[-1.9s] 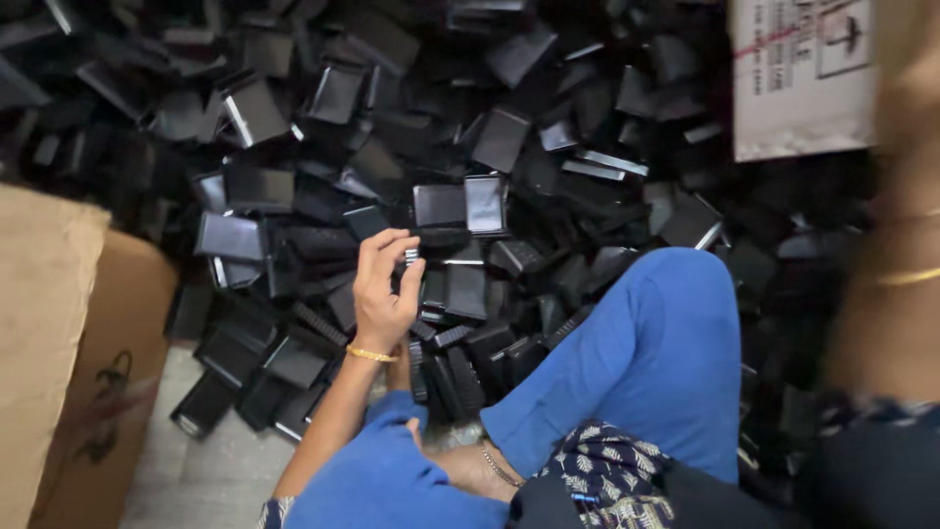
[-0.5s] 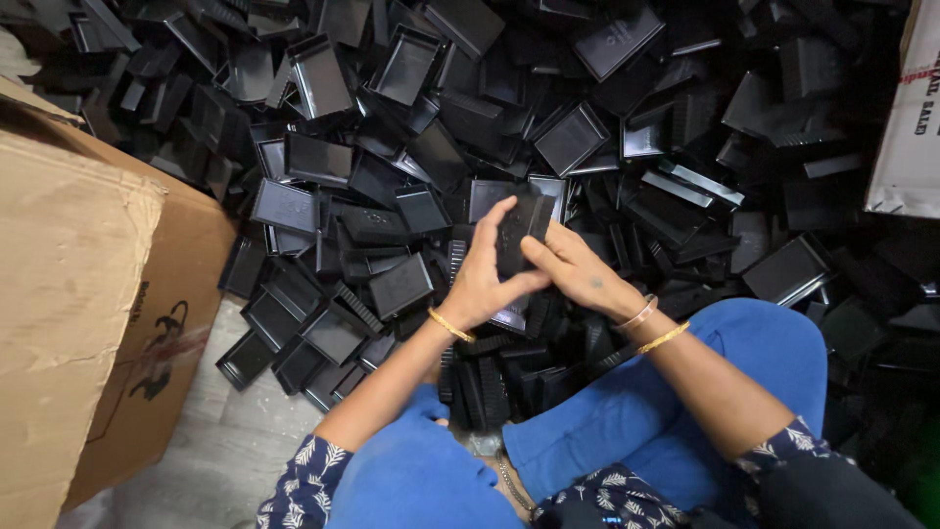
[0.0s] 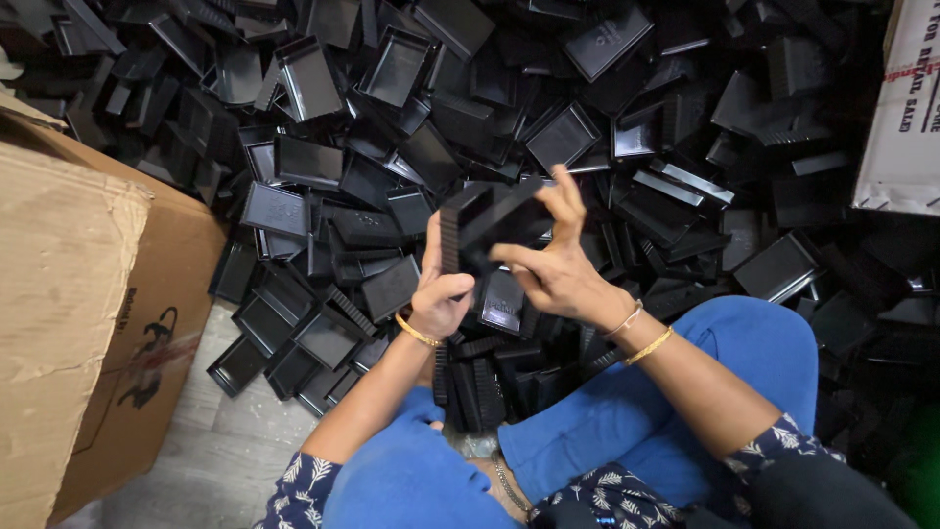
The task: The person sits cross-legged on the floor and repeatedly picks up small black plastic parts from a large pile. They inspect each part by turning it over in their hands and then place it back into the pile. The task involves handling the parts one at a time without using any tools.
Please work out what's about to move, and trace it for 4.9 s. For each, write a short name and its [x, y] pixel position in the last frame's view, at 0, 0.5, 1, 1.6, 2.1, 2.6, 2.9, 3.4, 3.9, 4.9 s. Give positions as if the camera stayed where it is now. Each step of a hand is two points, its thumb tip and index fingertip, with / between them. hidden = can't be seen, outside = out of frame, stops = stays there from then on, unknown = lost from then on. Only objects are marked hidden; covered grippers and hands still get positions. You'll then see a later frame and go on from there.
black plastic case: [485, 228] [495, 230] [503, 250] [508, 240] [807, 82] [659, 148] [626, 152] [638, 99] hidden hidden
black plastic case lid: [484, 201] [484, 201] [484, 201] [484, 201] [484, 201] [491, 203] [493, 203] [476, 191] [501, 218] [520, 241]
left hand: [466, 287]/[463, 203] [486, 265]/[441, 202] [514, 292]/[499, 230] [507, 287]/[492, 233] [471, 259]/[451, 221] [472, 230]/[479, 202] [468, 238]/[483, 201] [465, 233]/[449, 194] [498, 275]/[470, 229] [516, 299]/[500, 235]
right hand: [522, 265]/[503, 257] [524, 269]/[525, 231] [530, 284]/[532, 175] [545, 242]/[542, 169] [829, 120]/[785, 91] [549, 249]/[542, 199] [596, 193]/[613, 144] [664, 134]/[692, 94] [875, 184]/outside [537, 275]/[525, 192]

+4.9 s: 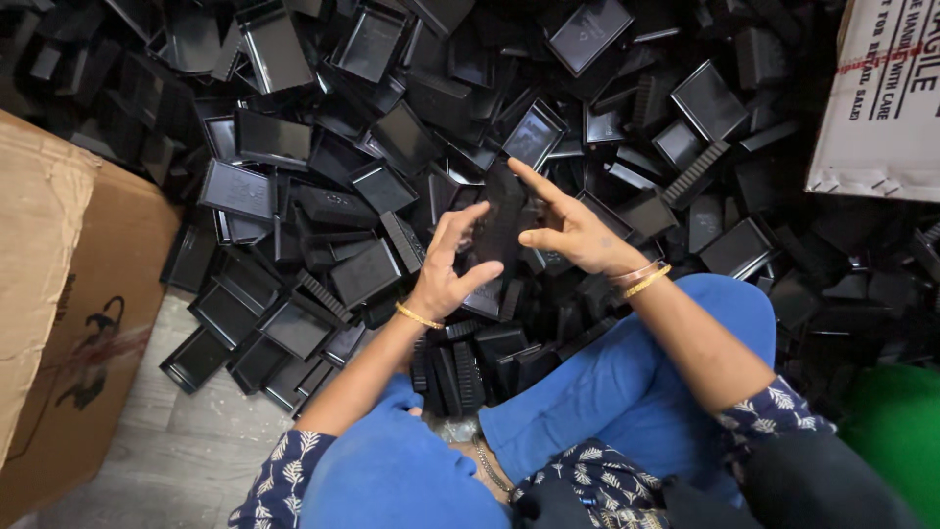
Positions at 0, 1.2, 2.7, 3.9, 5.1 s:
black ribbed plastic case half: hidden hidden [410, 256] [443, 183] [468, 230]
black plastic tray half: hidden hidden [523, 215] [492, 219] [485, 221]
left hand: [499, 270]/[484, 206] [398, 196]/[372, 150] [415, 242]/[414, 214] [441, 230]/[406, 194] [480, 246]/[456, 220]
right hand: [521, 244]/[509, 163] [889, 118]/[930, 88] [542, 249]/[532, 197] [515, 226]/[510, 156] [489, 244]/[492, 185]

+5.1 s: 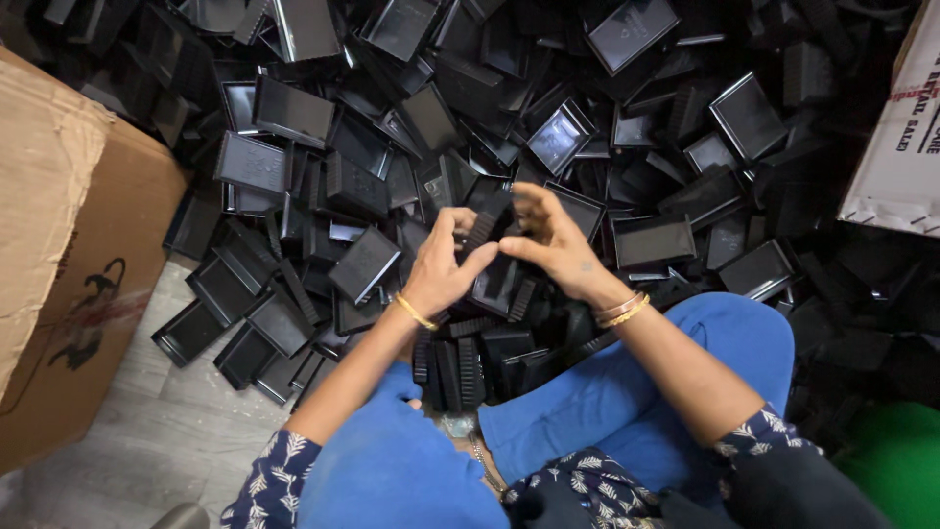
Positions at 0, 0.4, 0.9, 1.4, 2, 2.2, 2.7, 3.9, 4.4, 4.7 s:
black ribbed plastic case half: [483, 231] [497, 244] [499, 217] hidden hidden hidden hidden hidden hidden hidden
black ribbed plastic case half: hidden hidden hidden hidden hidden hidden [420, 185] [509, 216] [627, 174] hidden
black plastic tray half: hidden hidden hidden hidden hidden hidden [492, 157] [521, 214] [628, 179] hidden
left hand: [494, 249]/[471, 219] [501, 276]/[484, 221] [484, 247]/[469, 210] [382, 199]/[368, 168] [365, 240]/[351, 196] [374, 232]/[353, 192] [426, 209]/[401, 165] [509, 278]/[501, 205] [487, 250]/[468, 195] [399, 222]/[381, 170]
right hand: [503, 247]/[511, 186] [522, 235]/[528, 169] [519, 233]/[516, 187] [909, 115]/[923, 107] [501, 196]/[509, 183] [494, 209]/[511, 194] [502, 123]/[508, 119] [540, 230]/[554, 146] [649, 200]/[658, 167] unknown

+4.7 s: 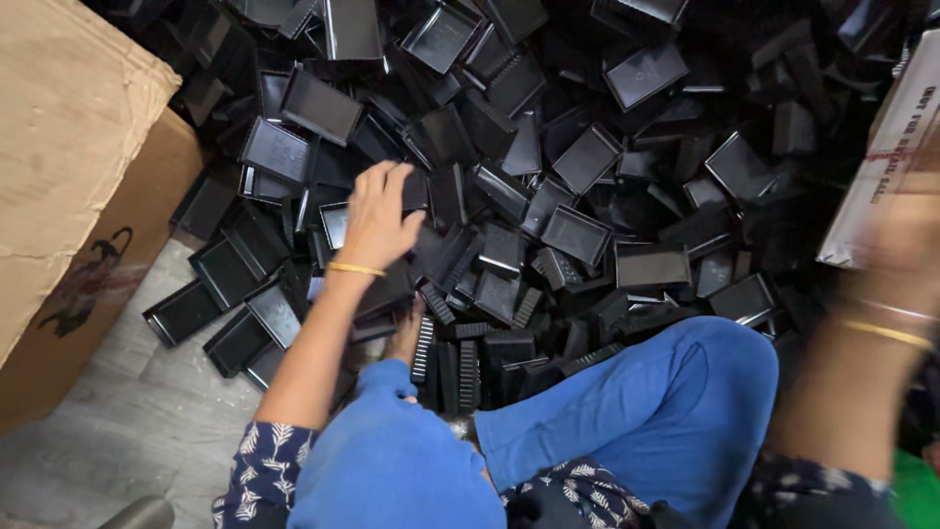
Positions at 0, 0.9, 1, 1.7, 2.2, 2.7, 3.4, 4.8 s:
black plastic tray half: [586, 157] [591, 158] [593, 166] [538, 222] [555, 224] [551, 213] [550, 216] hidden
black plastic case lid: hidden hidden hidden [422, 179] [539, 218] [537, 217] [537, 220] hidden
left hand: [417, 221]/[408, 170] [423, 199]/[418, 168] [432, 204]/[420, 170] [439, 175]/[437, 165] [533, 247]/[525, 220] [540, 255]/[536, 203] [540, 266]/[545, 218] [493, 260]/[492, 232]

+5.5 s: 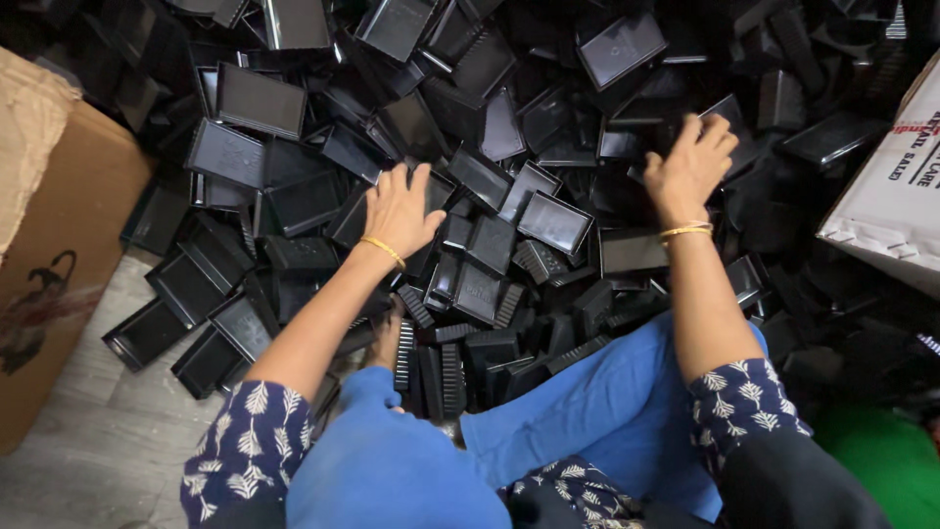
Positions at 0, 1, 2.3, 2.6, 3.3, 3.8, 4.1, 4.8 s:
black ribbed plastic case: hidden [641, 126] [529, 214] [514, 194] [536, 195] [507, 210] [500, 245] [499, 202]
left hand: [441, 213]/[431, 161] [426, 221]/[403, 190] [542, 279]/[514, 191] [498, 231]/[481, 192] [452, 228]/[427, 181] [474, 240]/[454, 177] [496, 277]/[494, 198] [503, 240]/[471, 175]
right hand: [648, 162]/[689, 119] [632, 150]/[650, 108] [532, 208]/[536, 154] [542, 205]/[538, 164] [592, 185]/[605, 154] [523, 246]/[512, 195] [510, 277]/[500, 206] [530, 208]/[538, 151]

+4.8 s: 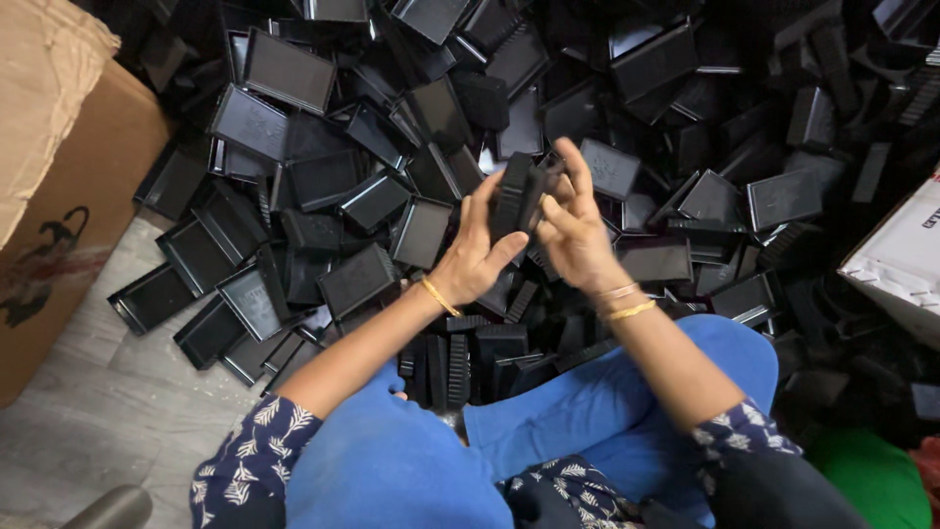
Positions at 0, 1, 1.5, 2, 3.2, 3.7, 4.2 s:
black ribbed plastic case: [521, 198] [542, 190] [620, 152] [665, 152] [635, 190] outside hidden
black plastic case half: hidden hidden hidden hidden [445, 225] [437, 226] [407, 196]
left hand: [522, 237]/[495, 170] [530, 245]/[510, 184] [493, 219]/[478, 180] [480, 244]/[474, 221] [436, 256]/[444, 217] [441, 258]/[432, 201] [434, 225]/[384, 173]
right hand: [551, 207]/[563, 151] [570, 184]/[556, 148] [631, 142]/[634, 141] [677, 182]/[726, 149] [662, 210]/[671, 157] [805, 221]/[852, 196] unknown

